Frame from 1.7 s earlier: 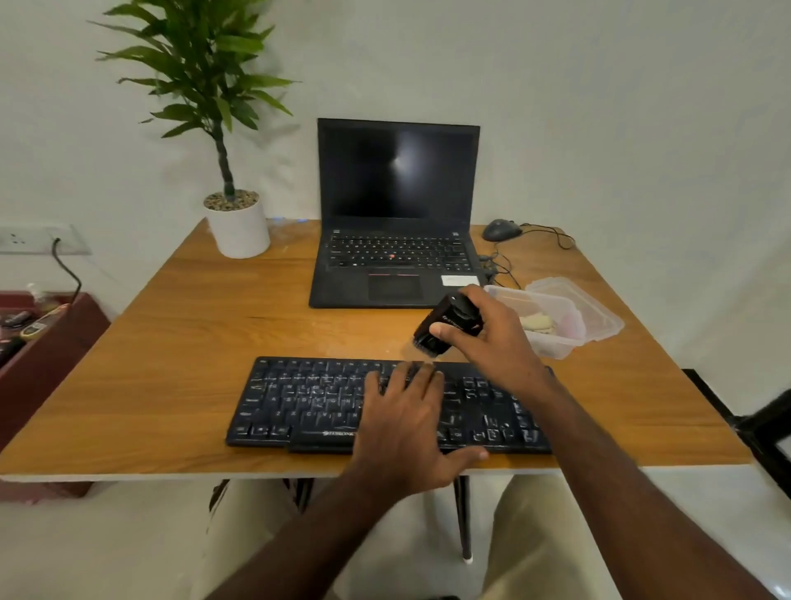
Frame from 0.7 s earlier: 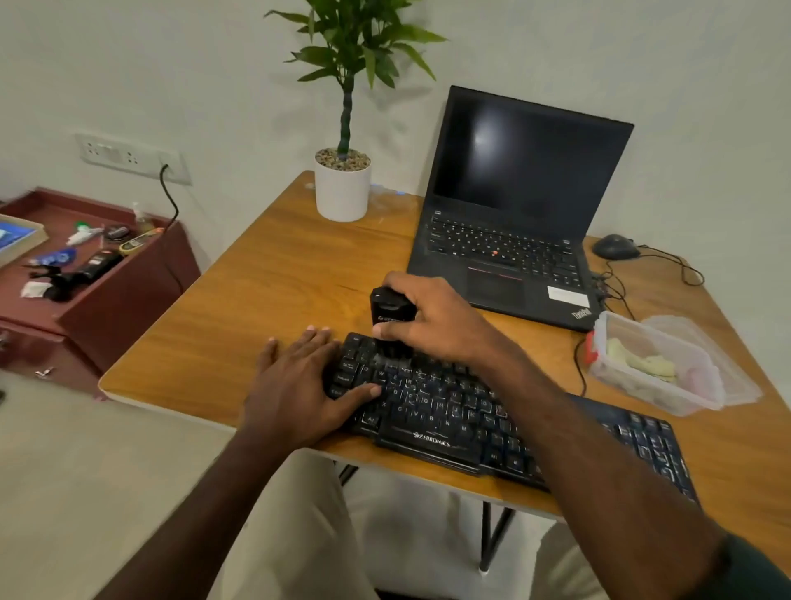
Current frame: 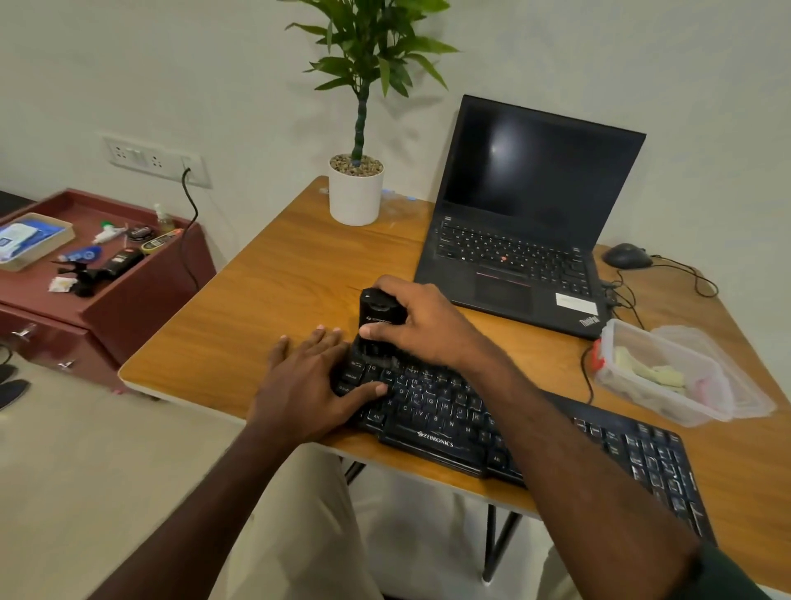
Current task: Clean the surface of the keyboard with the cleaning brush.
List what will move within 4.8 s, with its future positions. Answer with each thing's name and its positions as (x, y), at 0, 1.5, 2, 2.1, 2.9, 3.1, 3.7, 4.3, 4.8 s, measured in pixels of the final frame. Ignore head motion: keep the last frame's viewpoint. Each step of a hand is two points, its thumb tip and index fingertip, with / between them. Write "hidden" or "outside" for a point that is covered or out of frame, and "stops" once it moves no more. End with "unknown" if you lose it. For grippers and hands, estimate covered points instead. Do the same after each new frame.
black cleaning brush: (379, 323) (459, 347) (437, 341) (462, 350) (540, 367) (488, 358) (510, 363) (540, 366) (554, 360)
black external keyboard: (509, 432) (506, 427) (513, 431) (507, 428) (512, 430) (508, 429) (501, 425) (498, 428) (479, 403)
left hand: (382, 381)/(353, 336) (378, 381)/(354, 334) (380, 382)/(354, 335) (381, 381)/(354, 334) (379, 380)/(353, 335) (378, 380)/(353, 335) (376, 380)/(353, 335) (497, 488)/(461, 384) (466, 451)/(425, 359)
right hand: (361, 327)/(371, 307) (440, 355)/(449, 339) (422, 342)/(429, 323) (447, 356)/(453, 339) (517, 369)/(522, 351) (472, 358)/(481, 339) (493, 366)/(503, 347) (520, 361)/(533, 346) (535, 363)/(542, 344)

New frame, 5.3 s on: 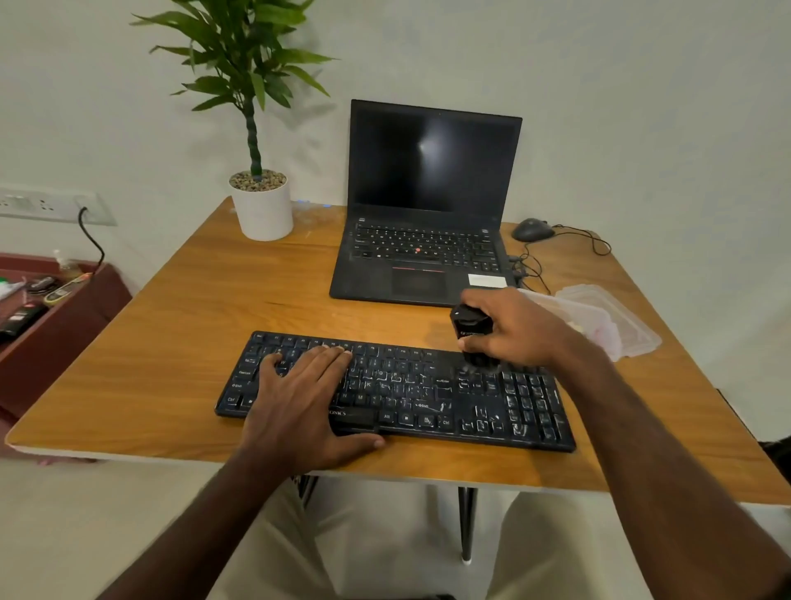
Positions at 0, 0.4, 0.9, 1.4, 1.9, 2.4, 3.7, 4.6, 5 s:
black cleaning brush: (475, 335) (467, 337) (507, 342) (495, 349) (469, 325) (492, 326) (574, 347) (487, 339) (461, 335)
right hand: (458, 342)/(463, 324) (451, 345)/(454, 324) (492, 353)/(492, 332) (480, 360)/(481, 337) (455, 326)/(463, 307) (478, 332)/(484, 314) (556, 358)/(564, 339) (474, 343)/(480, 328) (445, 339)/(453, 321)

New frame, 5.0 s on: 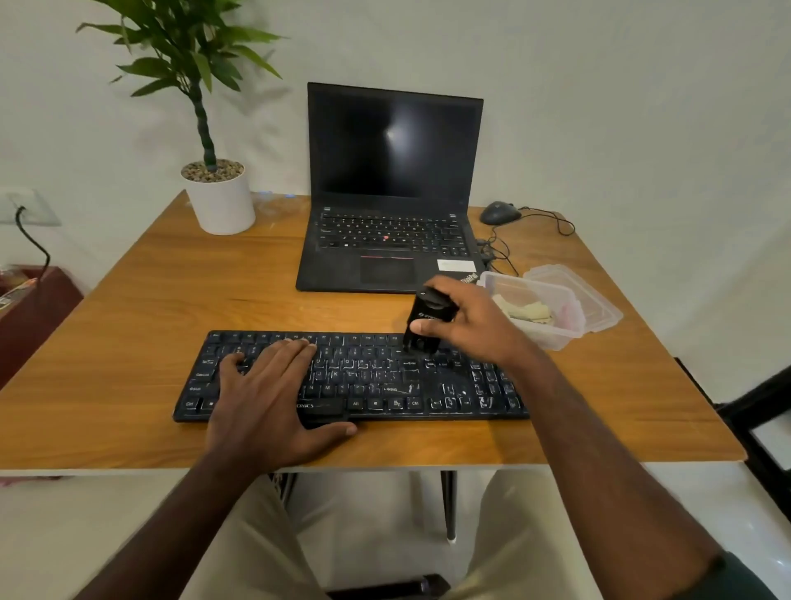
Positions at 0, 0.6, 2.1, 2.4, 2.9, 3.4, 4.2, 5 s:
black cleaning brush: (429, 320) (275, 319) (282, 328) (268, 318) (307, 317) (387, 328) (408, 326) (439, 326)
black external keyboard: (358, 376) (372, 376) (371, 372) (381, 375) (376, 372) (378, 374) (378, 376) (372, 373)
left hand: (356, 422)/(307, 352) (253, 391)/(203, 335) (254, 389)/(216, 354) (255, 390)/(219, 355) (255, 389)/(218, 352) (255, 388)/(219, 354) (255, 388)/(219, 354) (252, 386)/(212, 356)
right hand: (414, 325)/(420, 306) (258, 326)/(267, 300) (266, 339)/(272, 322) (249, 326)/(259, 306) (292, 322)/(300, 303) (372, 336)/(376, 319) (395, 331)/(395, 311) (427, 331)/(426, 311)

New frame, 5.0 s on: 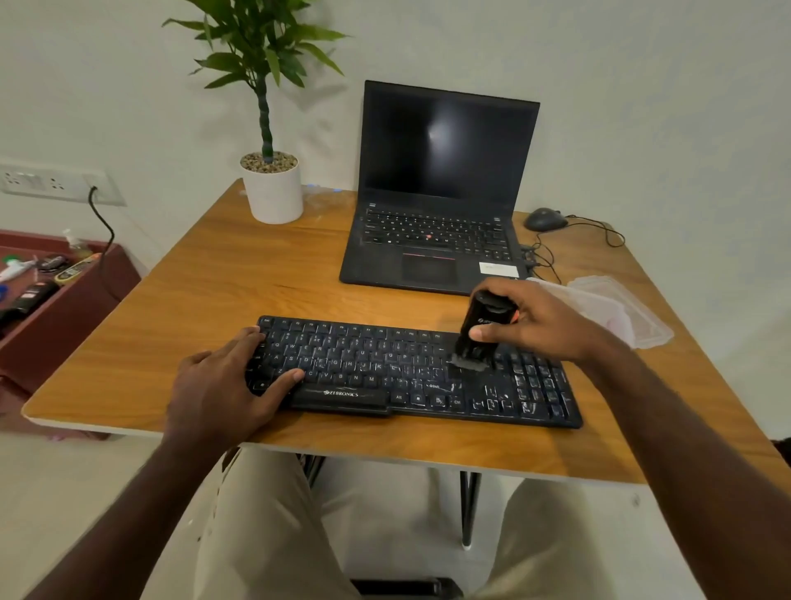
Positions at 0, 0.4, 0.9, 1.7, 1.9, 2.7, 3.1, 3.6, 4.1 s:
black cleaning brush: (483, 329) (474, 339) (467, 336) (501, 334) (480, 324) (527, 335) (564, 342) (558, 342) (548, 333)
left hand: (298, 370)/(261, 339) (298, 370)/(260, 339) (290, 362)/(254, 338) (391, 398)/(343, 347) stops
right hand: (471, 333)/(471, 313) (463, 342)/(463, 324) (450, 340)/(454, 319) (488, 339)/(489, 318) (472, 327)/(474, 307) (510, 334)/(514, 318) (548, 349)/(554, 331) (542, 350)/(547, 330) (529, 341)/(535, 319)

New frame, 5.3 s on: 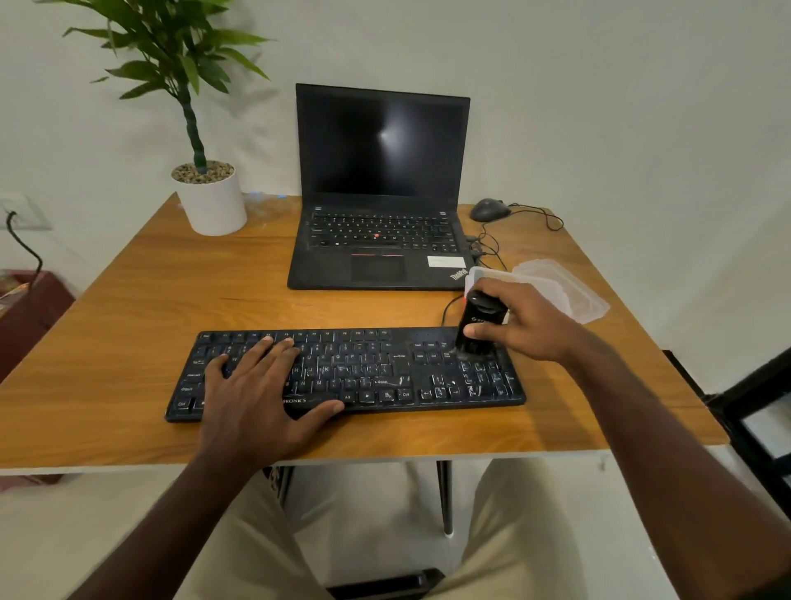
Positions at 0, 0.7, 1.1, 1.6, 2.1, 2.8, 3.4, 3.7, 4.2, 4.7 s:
black cleaning brush: (480, 323) (325, 319) (174, 336) (189, 335) (231, 332) (293, 334) (337, 338) (292, 331) (326, 321) (397, 319)
left hand: (340, 397)/(292, 356) (248, 394)/(192, 348) (226, 405)/(185, 363) (224, 402)/(180, 361) (221, 404)/(188, 348) stops
right hand: (467, 331)/(470, 314) (311, 324)/(316, 298) (155, 343)/(168, 320) (169, 342)/(180, 319) (211, 342)/(222, 320) (279, 346)/(284, 326) (322, 349)/(326, 330) (279, 338)/(286, 318) (309, 327)/(317, 309) (381, 322)/(384, 305)

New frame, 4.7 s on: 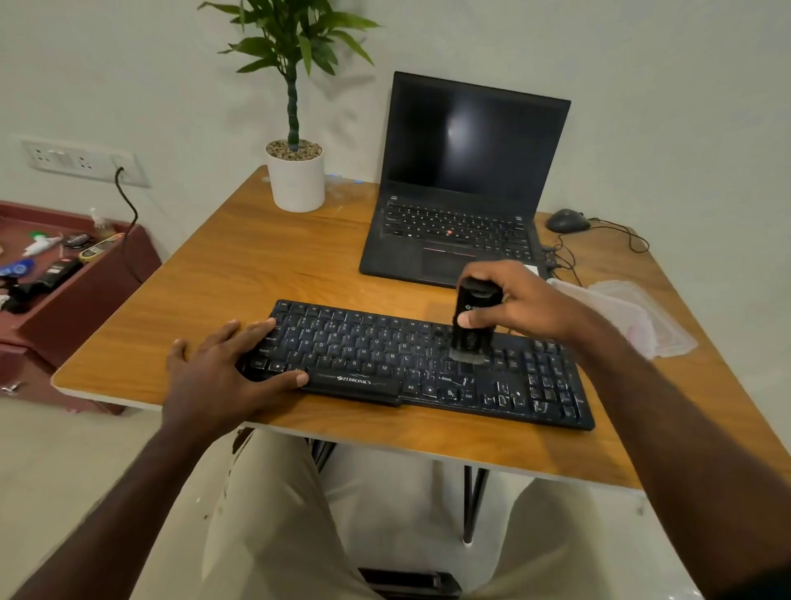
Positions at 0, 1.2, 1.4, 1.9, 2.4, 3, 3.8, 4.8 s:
black cleaning brush: (475, 319) (469, 333) (459, 336) (467, 333) (523, 336) (554, 330) (580, 351) (587, 349)
left hand: (301, 374)/(270, 320) (302, 376)/(271, 321) (302, 376)/(271, 320) (302, 375)/(271, 319) (354, 377)/(302, 323) (462, 403)/(418, 343) (445, 393)/(405, 338) (444, 393)/(406, 340)
right hand: (457, 319)/(462, 303) (448, 337)/(451, 321) (444, 343)/(446, 328) (451, 338)/(452, 322) (503, 342)/(505, 325) (535, 332)/(543, 315) (561, 353)/(565, 338) (567, 360)/(571, 319)

